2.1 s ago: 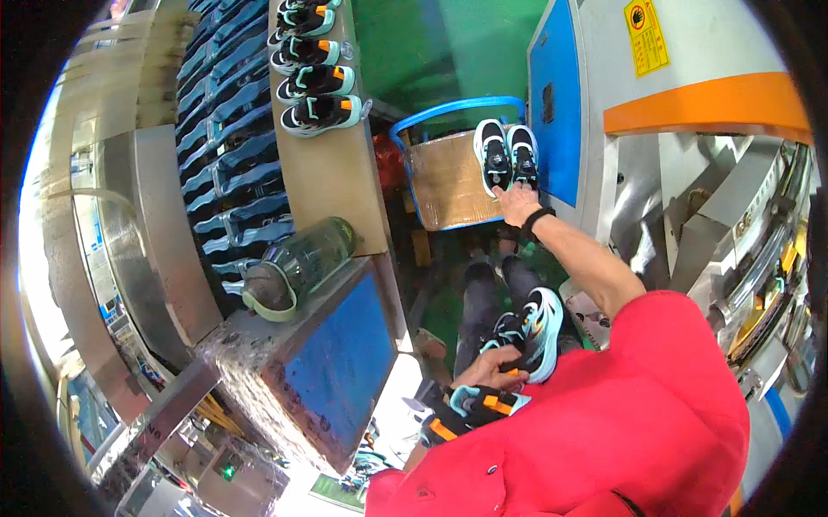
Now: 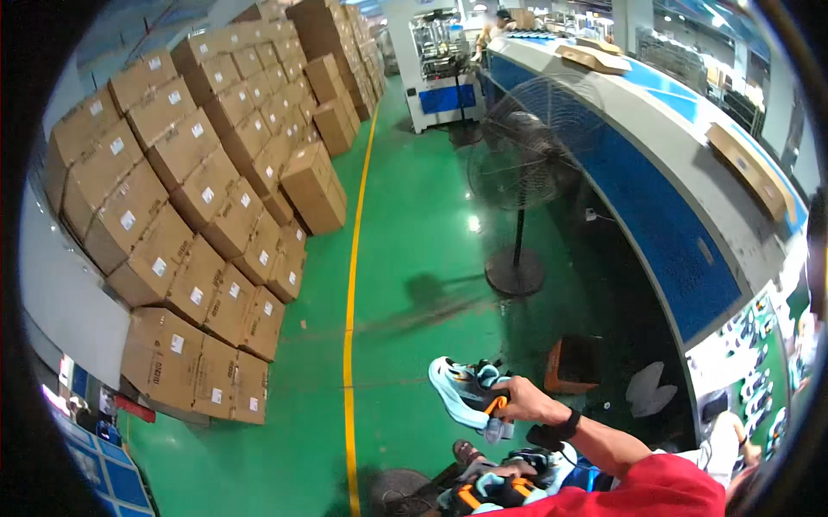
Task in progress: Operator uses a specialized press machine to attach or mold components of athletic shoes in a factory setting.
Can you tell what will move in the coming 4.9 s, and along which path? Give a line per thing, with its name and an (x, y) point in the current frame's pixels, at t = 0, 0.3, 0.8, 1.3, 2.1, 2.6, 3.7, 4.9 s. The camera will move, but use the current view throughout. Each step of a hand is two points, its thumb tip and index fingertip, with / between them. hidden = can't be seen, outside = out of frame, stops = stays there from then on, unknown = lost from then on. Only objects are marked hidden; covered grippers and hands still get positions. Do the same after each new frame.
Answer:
pair of black and turquoise sneakers: (468, 394) (412, 292) (377, 172) (396, 124) (377, 90) (385, 80) (403, 64) (406, 53)
pair of black and turquoise sneakers: (528, 469) (465, 367) (404, 215) (386, 151) (380, 104) (381, 89) (395, 70) (407, 59)
pair of black and turquoise sneakers: (492, 495) (415, 397) (371, 230) (364, 159) (366, 110) (368, 93) (385, 71) (400, 60)
left hand: (532, 474)/(542, 473) (445, 369)/(458, 375) (393, 214)/(402, 221) (380, 152)/(383, 156) (375, 105)/(378, 107) (377, 90)/(378, 92) (393, 69)/(394, 71) (404, 59)/(406, 60)
right hand: (499, 420)/(492, 408) (430, 307)/(427, 304) (385, 180)/(384, 179) (398, 128)/(399, 129) (380, 92)/(381, 93) (386, 83)/(386, 82) (403, 65)/(404, 66) (408, 54)/(408, 54)

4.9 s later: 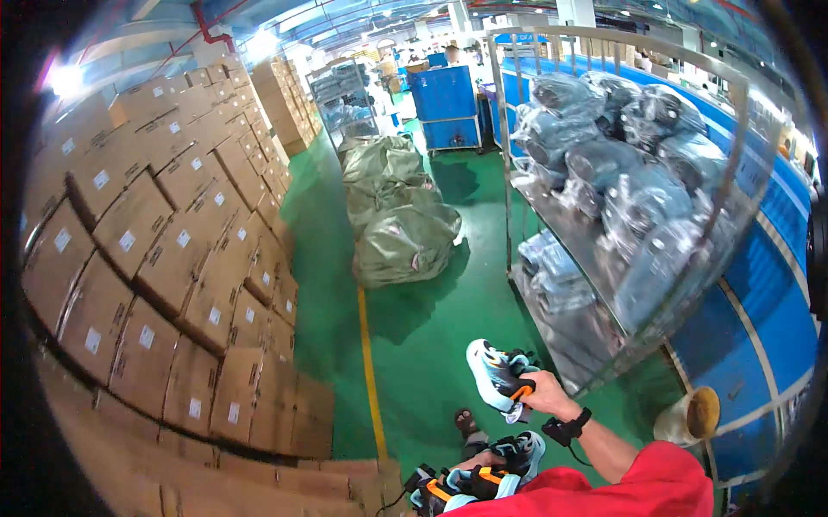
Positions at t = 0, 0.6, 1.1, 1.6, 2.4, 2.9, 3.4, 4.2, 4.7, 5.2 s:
pair of black and turquoise sneakers: (499, 377) (475, 204) (471, 144) (481, 125) (398, 102) (400, 93) (422, 85) (463, 74) (499, 85) (502, 86)
pair of black and turquoise sneakers: (517, 454) (474, 246) (468, 158) (448, 126) (405, 109) (398, 101) (413, 93) (435, 83) (446, 86) (454, 83)
pair of black and turquoise sneakers: (466, 489) (438, 250) (446, 152) (432, 122) (394, 105) (387, 97) (401, 89) (425, 78) (438, 79) (445, 76)
left hand: (501, 477)/(508, 469) (467, 258)/(472, 255) (462, 162)/(466, 162) (446, 126)/(446, 129) (405, 108)/(404, 112) (396, 101)/(396, 103) (409, 93)/(408, 95) (431, 83)/(431, 84) (444, 84)/(443, 85) (450, 81)/(449, 82)
right hand: (522, 398)/(521, 390) (481, 203)/(481, 201) (472, 143)/(472, 141) (478, 121)/(478, 122) (401, 100)/(400, 100) (400, 92)/(401, 92) (419, 84)/(420, 84) (460, 72)/(461, 72) (496, 83)/(497, 83) (455, 72)/(453, 73)

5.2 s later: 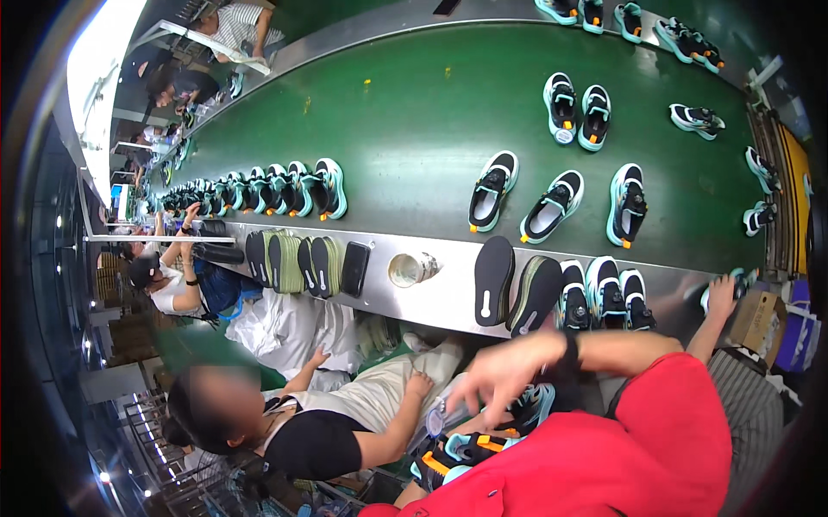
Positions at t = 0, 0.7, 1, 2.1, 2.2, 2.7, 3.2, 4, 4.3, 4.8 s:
pair of black and turquoise sneakers: (528, 406) (567, 459) (650, 196) (471, 92) (499, 101) hidden hidden hidden hidden hidden
pair of black and turquoise sneakers: (466, 455) (513, 510) outside (572, 104) (572, 104) hidden hidden hidden hidden hidden
left hand: (511, 429)/(501, 428) (565, 432)/(558, 425) (628, 257)/(611, 251) (499, 95)/(500, 67) (542, 95)/(532, 66) (629, 372)/(630, 358) (585, 441)/(579, 438) (687, 471)/(683, 470) (738, 427)/(735, 426) (778, 401)/(776, 401)
right hand: (492, 412)/(454, 399) (526, 505)/(498, 502) (672, 486)/(657, 486) (594, 160)/(595, 150) (585, 236)/(587, 222) (582, 501)/(589, 492) outside (725, 479)/(726, 476) (738, 466)/(738, 463) (753, 454)/(752, 453)

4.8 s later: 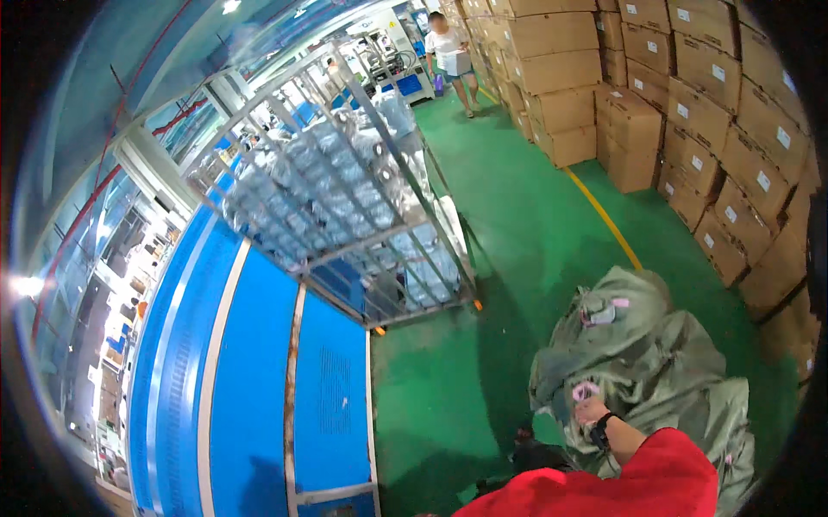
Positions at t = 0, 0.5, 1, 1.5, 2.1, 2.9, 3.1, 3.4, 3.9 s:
left hand: (427, 516)/(432, 512) (485, 280)/(483, 283) (465, 174)/(463, 182) (437, 111)/(437, 117) (429, 82)/(429, 87) (446, 64)/(448, 66) (445, 65)/(447, 68) (439, 58)/(440, 60) (430, 50)/(431, 51)
right hand: (574, 415)/(573, 416) (523, 240)/(523, 237) (512, 170)/(513, 172) (434, 123)/(434, 127) (473, 106)/(474, 107) (478, 84)/(480, 85) (462, 68)/(463, 69) (449, 55)/(449, 56) (435, 48)/(437, 49)

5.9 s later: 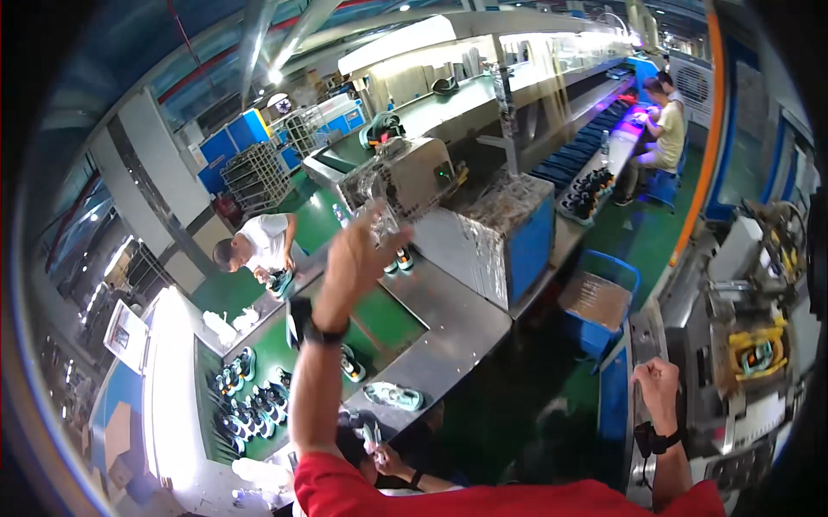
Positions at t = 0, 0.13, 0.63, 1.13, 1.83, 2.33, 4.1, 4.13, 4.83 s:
black and turquoise sneaker: (383, 131) (383, 131) (380, 146) (478, 84) (753, 407) (775, 399) hidden hidden hidden
black and turquoise sneaker: (757, 355) (757, 355) (757, 355) (757, 355) (757, 355) (753, 352) (384, 345) (383, 343) (372, 339)
left hand: (409, 243)/(385, 215) (386, 161)/(360, 158) (389, 131)/(369, 125) (462, 64)/(449, 68) (755, 346)/(748, 335) (753, 348)/(751, 352) (394, 351)/(378, 354) (396, 351)/(379, 354) (400, 333)/(384, 333)
right hand: (638, 370)/(637, 380) (623, 331)/(623, 341) (593, 292)/(591, 300) (537, 172)/(564, 138) (741, 425)/(751, 432) unknown

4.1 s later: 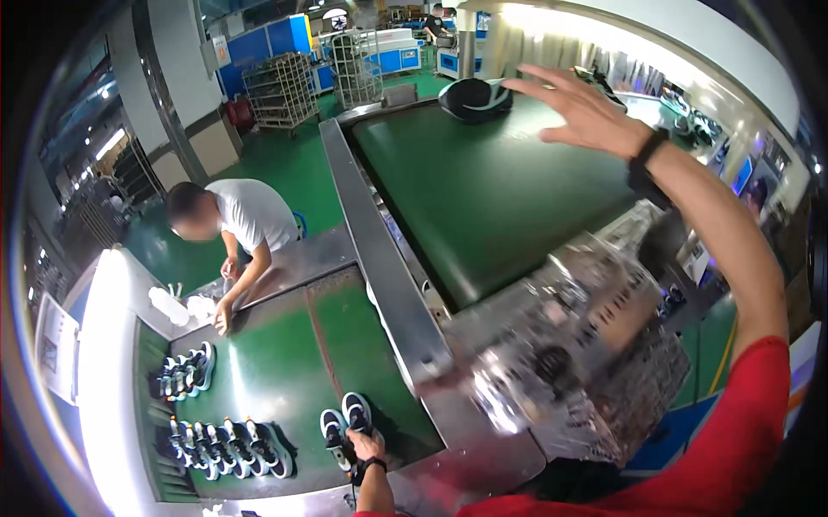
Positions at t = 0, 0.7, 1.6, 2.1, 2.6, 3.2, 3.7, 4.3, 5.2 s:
black and turquoise sneaker: (475, 100) (516, 101) hidden hidden hidden hidden hidden hidden hidden
black and turquoise sneaker: hidden hidden hidden hidden hidden (648, 510) (494, 502) (373, 412) hidden
black and turquoise sneaker: hidden hidden hidden hidden hidden hidden (429, 102) (429, 102) (694, 455)
left hand: (373, 434)/(350, 429) (388, 443)/(366, 433) unknown
right hand: (548, 127)/(516, 81) (556, 93)/(556, 80) unknown

